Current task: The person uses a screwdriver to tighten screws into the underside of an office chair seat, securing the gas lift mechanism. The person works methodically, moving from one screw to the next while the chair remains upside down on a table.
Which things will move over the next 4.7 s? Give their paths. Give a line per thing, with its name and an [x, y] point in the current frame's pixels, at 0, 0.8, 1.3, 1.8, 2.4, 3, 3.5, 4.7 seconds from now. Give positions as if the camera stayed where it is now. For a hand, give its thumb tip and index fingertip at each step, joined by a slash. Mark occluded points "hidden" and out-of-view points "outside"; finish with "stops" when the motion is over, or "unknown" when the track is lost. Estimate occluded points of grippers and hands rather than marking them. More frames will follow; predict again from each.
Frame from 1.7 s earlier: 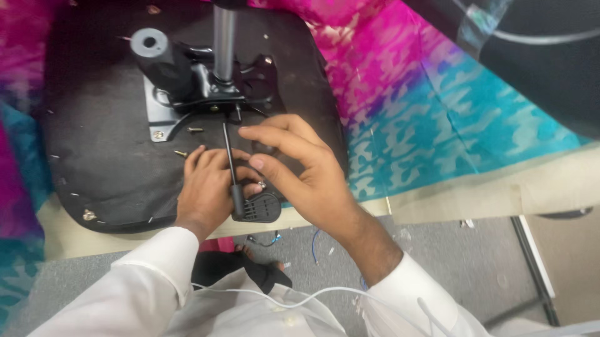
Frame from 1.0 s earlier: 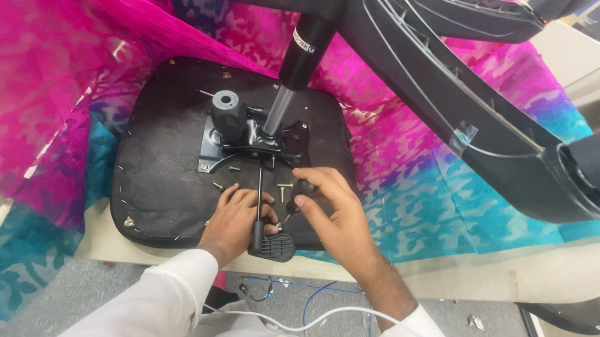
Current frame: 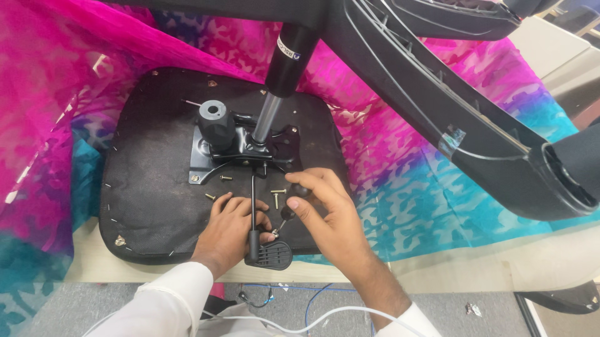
left hand: [276, 240]/[267, 228] [276, 242]/[269, 231] [277, 243]/[268, 232] [277, 242]/[268, 230] [277, 240]/[268, 229] [277, 240]/[268, 228] [277, 239]/[268, 229] [266, 228]/[268, 221]

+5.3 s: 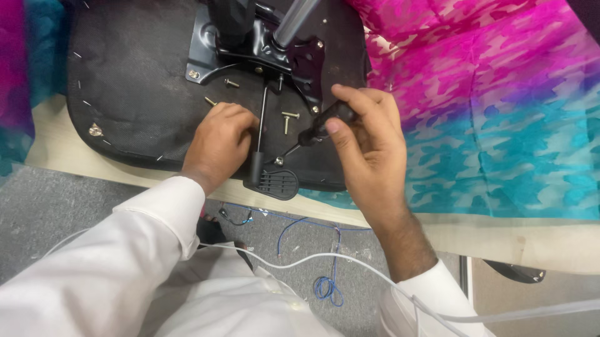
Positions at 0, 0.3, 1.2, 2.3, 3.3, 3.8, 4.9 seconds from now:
brass-coloured screw: [278, 161] [278, 161] hidden hidden [276, 184] hidden [276, 186]
left hand: [246, 131]/[256, 126] [222, 111]/[240, 108] [205, 137]/[212, 135] [207, 136]/[210, 135] [200, 141]/[205, 139] [201, 142]/[206, 140] [206, 144]/[209, 142]
right hand: [330, 123]/[336, 89] [337, 126]/[355, 84] [272, 179]/[286, 178] [275, 180]/[288, 182] [274, 193]/[274, 178] [269, 187]/[283, 186] [272, 190]/[276, 183]

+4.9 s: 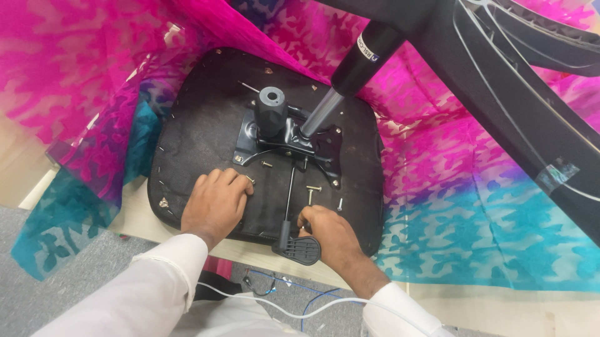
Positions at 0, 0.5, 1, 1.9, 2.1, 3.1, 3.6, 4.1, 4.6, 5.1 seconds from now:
black-handled screwdriver: hidden hidden hidden hidden hidden hidden hidden [287, 154] [253, 182] [242, 190]
brass-coloured screw: [303, 227] [304, 226] [301, 217] [296, 201] [297, 201] [270, 175] [255, 160] stops
brass-coloured screw: [239, 210] [239, 210] [239, 210] [239, 210] [239, 210] [239, 210] [239, 210] [239, 210] [232, 215] [229, 222]
left hand: [246, 192]/[248, 191] [245, 191]/[248, 190] [242, 192]/[246, 191] [241, 192]/[245, 190] [241, 191]/[244, 190] [233, 184]/[236, 184] [232, 187]/[235, 186] [222, 206]/[231, 198] [230, 218]/[228, 208] [209, 201]/[226, 198]
right hand: [300, 232]/[303, 225] [293, 229]/[305, 222] [302, 230]/[306, 221] [295, 207]/[302, 203] [298, 206]/[304, 203] [264, 167]/[262, 161] [260, 147]/[263, 139] [291, 134]/[306, 113] [250, 173]/[254, 150] [238, 195]/[230, 149]

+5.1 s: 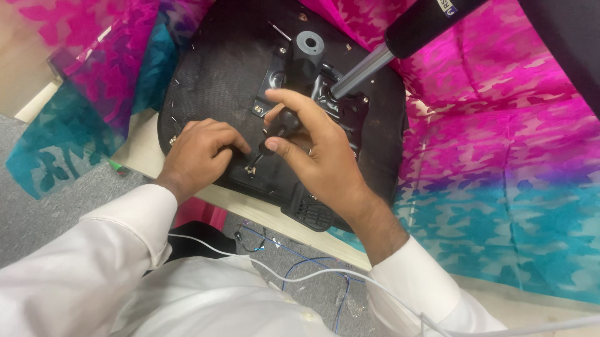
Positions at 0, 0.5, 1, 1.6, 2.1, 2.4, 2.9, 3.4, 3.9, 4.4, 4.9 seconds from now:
black-handled screwdriver: [272, 139] [275, 142] [277, 145] [274, 143] [279, 142] [282, 141] [278, 147] [282, 131] [297, 127] [288, 130] [277, 134]
brass-coloured screw: [251, 170] [253, 171] [258, 177] [261, 179] [259, 178] [261, 176] [264, 178] [255, 173] [253, 165] stops
left hand: [225, 151]/[243, 153] [233, 156]/[245, 156] [249, 180]/[254, 170] [255, 186]/[254, 171] [252, 183]/[252, 172] [253, 182]/[254, 170] [255, 185]/[255, 167] [248, 177]/[251, 166] [240, 156]/[245, 159] stops
right hand: [266, 144]/[267, 93] [271, 148]/[271, 104] [272, 150]/[269, 111] [266, 152]/[254, 95] [267, 152]/[269, 114] [269, 148]/[270, 116] [262, 151]/[247, 113] [275, 146]/[283, 82] [303, 129]/[314, 82] [299, 137]/[296, 87] [272, 147]/[275, 106]

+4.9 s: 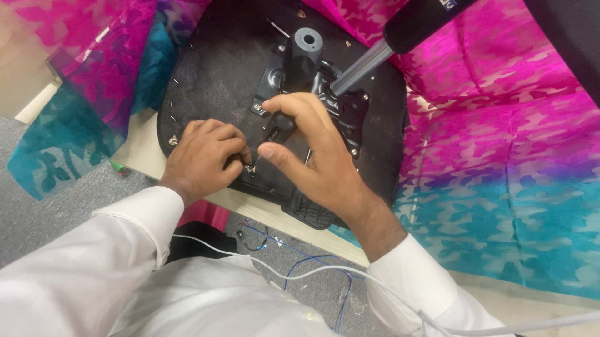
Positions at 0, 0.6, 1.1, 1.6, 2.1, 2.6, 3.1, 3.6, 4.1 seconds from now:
brass-coloured screw: [250, 168] [250, 170] [252, 175] [255, 177] [257, 180] [253, 182] [253, 182] [253, 180] [253, 176]
left hand: [238, 160]/[242, 162] [236, 163]/[245, 164] [244, 174]/[248, 167] [245, 178]/[249, 170] [246, 177]/[249, 175] [245, 178]/[246, 177] [243, 176]/[243, 175] stops
right hand: [267, 150]/[269, 110] [264, 146]/[267, 113] [268, 137]/[262, 109] [278, 135]/[272, 103] [270, 140]/[260, 111] [264, 149]/[257, 120] [249, 158]/[255, 130] [270, 140]/[262, 119] [278, 142]/[267, 113]

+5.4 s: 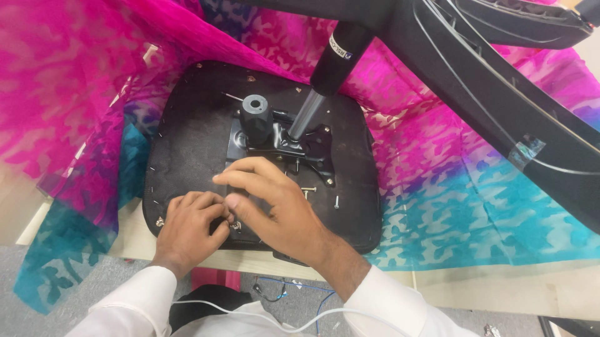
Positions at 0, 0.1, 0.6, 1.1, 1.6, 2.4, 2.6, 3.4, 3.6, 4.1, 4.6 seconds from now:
black-handled screwdriver: [234, 195] [235, 197] [233, 194] [230, 192] [240, 196] [225, 200] [228, 207] [232, 202] [231, 196] [228, 197] [228, 209]
right hand: [232, 200]/[216, 179] [228, 198]/[218, 181] [224, 208]/[203, 184] [231, 198]/[212, 176] [224, 204]/[214, 182] [227, 202]/[204, 182] [219, 202]/[200, 183] [219, 214]/[212, 193] [232, 194]/[215, 173] [231, 199]/[214, 175] [218, 215]/[205, 198]

